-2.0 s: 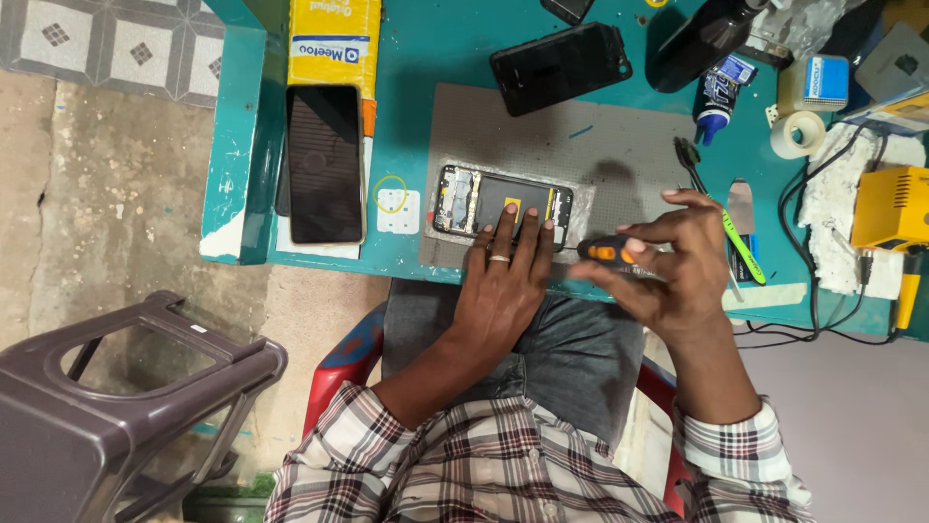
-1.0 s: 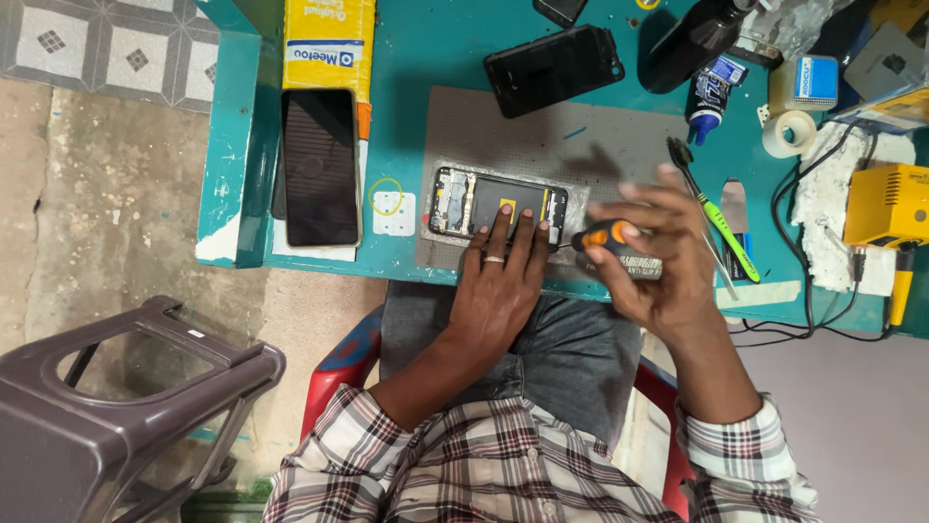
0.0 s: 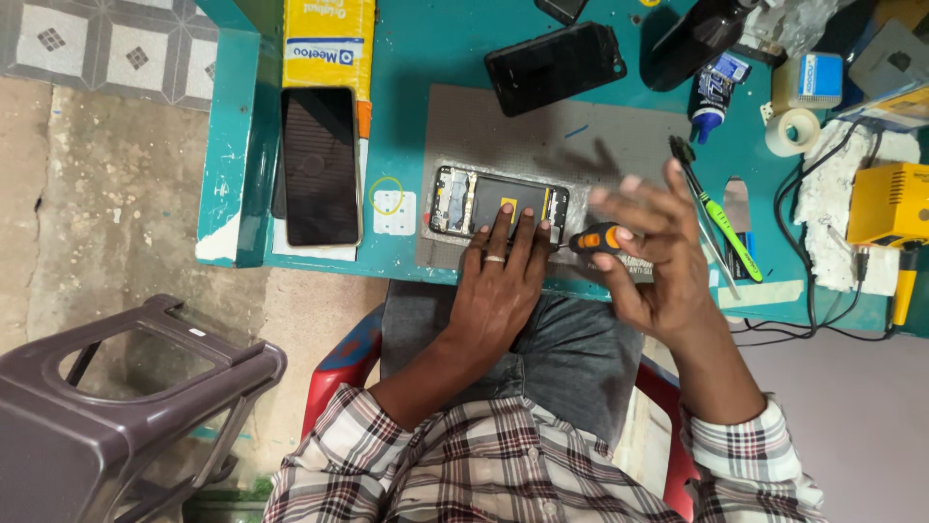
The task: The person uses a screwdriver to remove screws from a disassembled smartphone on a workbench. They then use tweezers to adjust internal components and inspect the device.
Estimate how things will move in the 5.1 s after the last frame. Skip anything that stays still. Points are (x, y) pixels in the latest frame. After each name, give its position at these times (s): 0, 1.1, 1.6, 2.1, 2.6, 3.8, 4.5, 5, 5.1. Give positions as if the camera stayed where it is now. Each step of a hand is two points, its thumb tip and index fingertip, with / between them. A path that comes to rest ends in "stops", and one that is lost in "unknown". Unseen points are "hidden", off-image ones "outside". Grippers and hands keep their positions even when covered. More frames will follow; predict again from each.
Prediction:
black and orange screwdriver: (595, 240) (602, 251) (599, 244) (595, 248) (756, 255) (718, 270) (595, 319) stops
left hand: (531, 268)/(542, 227) (525, 278)/(541, 228) (526, 275)/(540, 227) (529, 274)/(542, 229) (535, 240)/(547, 212) (523, 224)/(497, 200) (489, 344)/(466, 313) stops
right hand: (587, 254)/(622, 234) (577, 266)/(630, 248) (580, 260)/(623, 238) (579, 264)/(613, 244) (745, 256)/(822, 272) (711, 272)/(785, 284) (598, 336)/(670, 304) (595, 341)/(665, 313) (596, 342)/(664, 315)

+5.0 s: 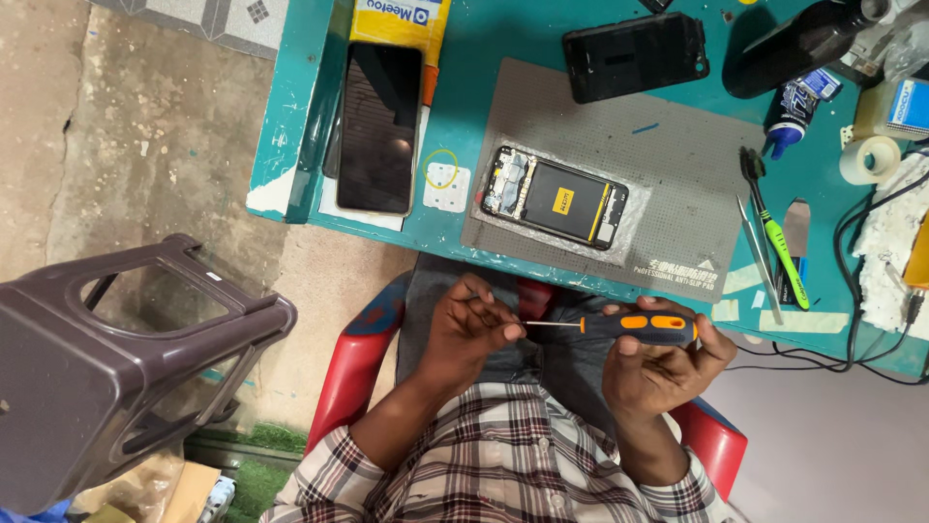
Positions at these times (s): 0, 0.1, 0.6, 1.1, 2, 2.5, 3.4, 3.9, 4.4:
black and orange screwdriver: (626, 325) (627, 326) (625, 325) (618, 304) (510, 192) (505, 192) (486, 179) (490, 170) (488, 188)
left hand: (512, 328)/(491, 302) (511, 328)/(491, 302) (512, 329)/(481, 312) (516, 325)/(485, 309) (476, 222)/(445, 185) (474, 221)/(443, 185) (579, 307)/(561, 245) (581, 312)/(571, 242) (573, 300)/(570, 248)
right hand: (628, 344)/(704, 327) (629, 346)/(704, 328) (624, 345)/(698, 325) (618, 320)/(686, 284) (500, 209)/(531, 181) (496, 214)/(518, 180) (485, 213)/(498, 175) (477, 206)/(499, 162) (463, 210)/(500, 175)

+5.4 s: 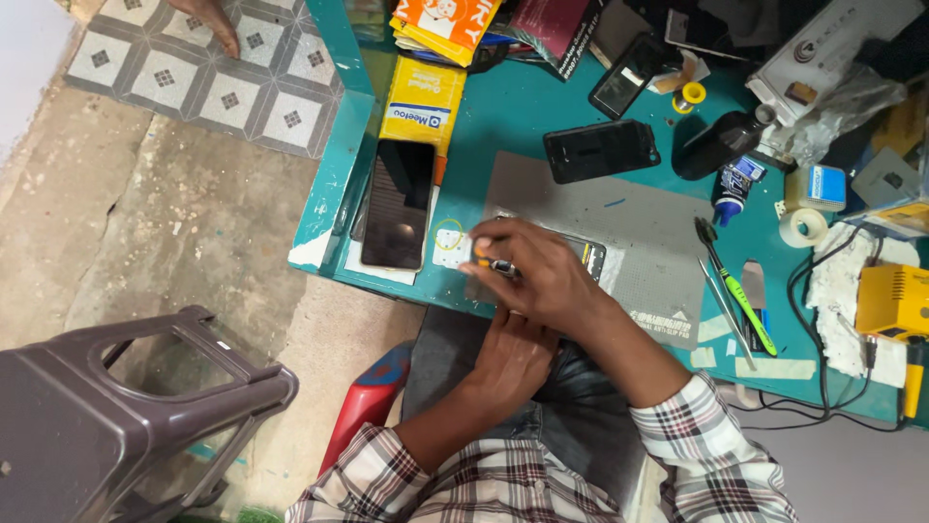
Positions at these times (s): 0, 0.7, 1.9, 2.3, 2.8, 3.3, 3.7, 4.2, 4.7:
black and orange screwdriver: (483, 256) (481, 244) (492, 242) (489, 242) (478, 242) (775, 279) (728, 303) (723, 305) (667, 346)
left hand: (549, 345)/(556, 311) (550, 342)/(557, 308) (548, 342)/(552, 299) (550, 345)/(553, 301) (548, 341)/(553, 306) (577, 290)/(579, 257) (619, 240)/(614, 236) (611, 212)/(606, 201) (521, 349)/(506, 317)
right hand: (468, 279)/(481, 252) (469, 265)/(488, 243) (475, 265)/(495, 237) (472, 268)/(496, 241) (468, 261)/(484, 236) (791, 293)/(837, 300) (742, 311)/(785, 324) (734, 312)/(777, 323) (678, 350)/(723, 352)

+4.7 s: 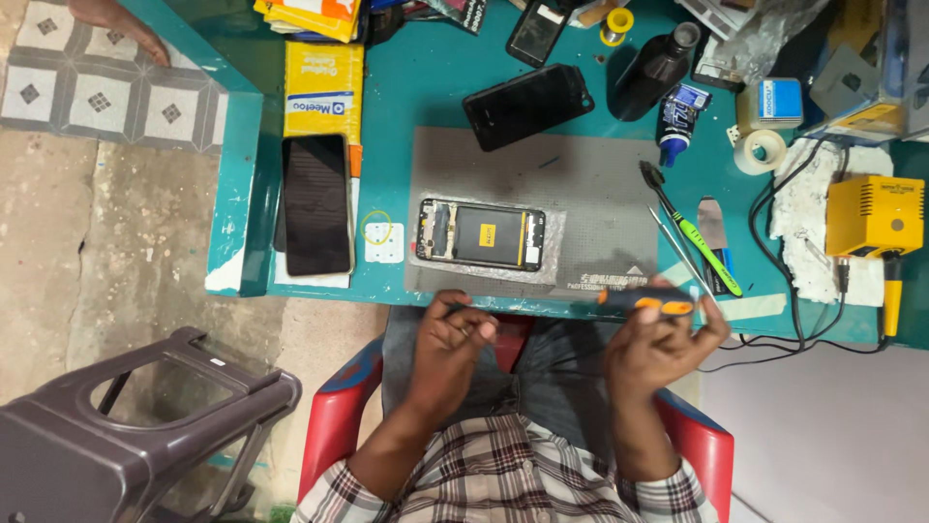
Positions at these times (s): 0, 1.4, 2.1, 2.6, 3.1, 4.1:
black and orange screwdriver: (640, 304) (590, 314) (575, 319) (593, 310) (583, 301) (560, 249)
left hand: (489, 330)/(470, 299) (501, 344)/(479, 320) (510, 349)/(490, 324) (527, 321)/(514, 296) (533, 299)/(522, 277) (522, 275)/(510, 237)
right hand: (651, 307)/(701, 301) (587, 325)/(646, 296) (568, 333)/(615, 301) (573, 325)/(632, 305) (566, 312)/(615, 299) (548, 263)/(580, 235)

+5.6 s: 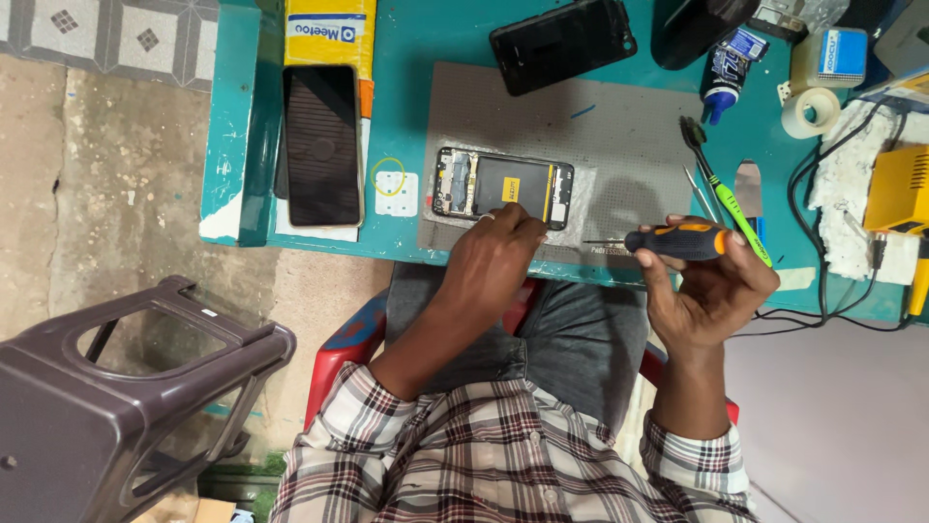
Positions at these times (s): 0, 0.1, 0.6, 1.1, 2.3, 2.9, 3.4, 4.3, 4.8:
black and orange screwdriver: (668, 243) (671, 244) (700, 247) (692, 247) (683, 274) (659, 241) (602, 221) (599, 218) (584, 212)
left hand: (533, 242)/(537, 231) (526, 246)/(538, 231) (531, 250)/(539, 237) (550, 241)/(552, 232) (557, 283)/(537, 256) (557, 269)/(533, 236) (541, 234)/(540, 185) stops
right hand: (641, 253)/(725, 242) (643, 257)/(730, 245) (674, 254)/(768, 252) (668, 253)/(761, 247) (665, 281)/(772, 277) (626, 262)/(721, 226) (575, 228)/(630, 212) (575, 231)/(628, 207) (569, 235)/(605, 202)

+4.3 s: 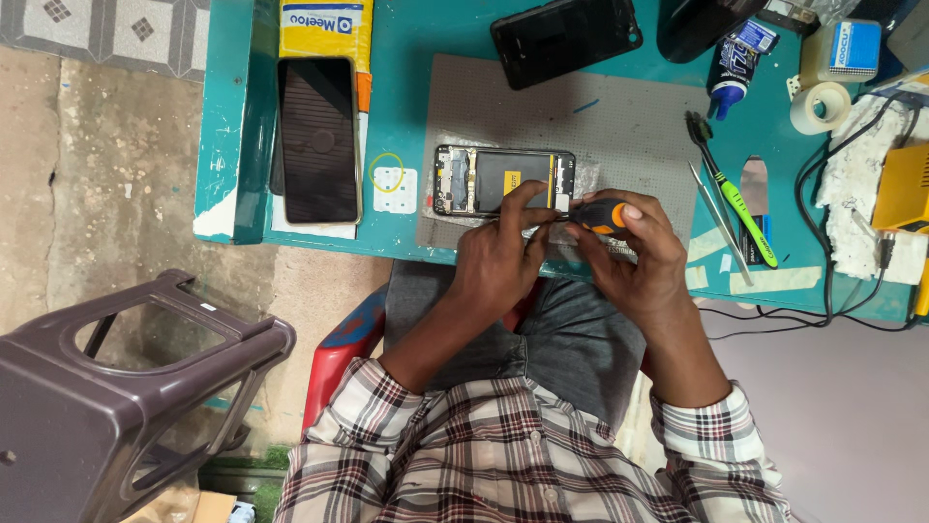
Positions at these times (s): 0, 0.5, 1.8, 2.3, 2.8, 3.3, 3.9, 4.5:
black and orange screwdriver: (598, 215) (582, 208) (658, 220) (630, 220) (629, 221) (636, 220) (655, 225) (671, 227)
left hand: (540, 231)/(533, 180) (540, 231)/(532, 180) (531, 231)/(543, 210) (540, 223)/(547, 209) (527, 231)/(537, 215) (531, 231)/(527, 214) (534, 234)/(539, 229) (538, 242)/(529, 232)
right hand: (574, 227)/(627, 204) (568, 231)/(604, 199) (652, 233)/(687, 195) (622, 232)/(654, 192) (620, 234)/(651, 195) (630, 234)/(664, 192) (662, 230)/(707, 187) (683, 230)/(728, 197)

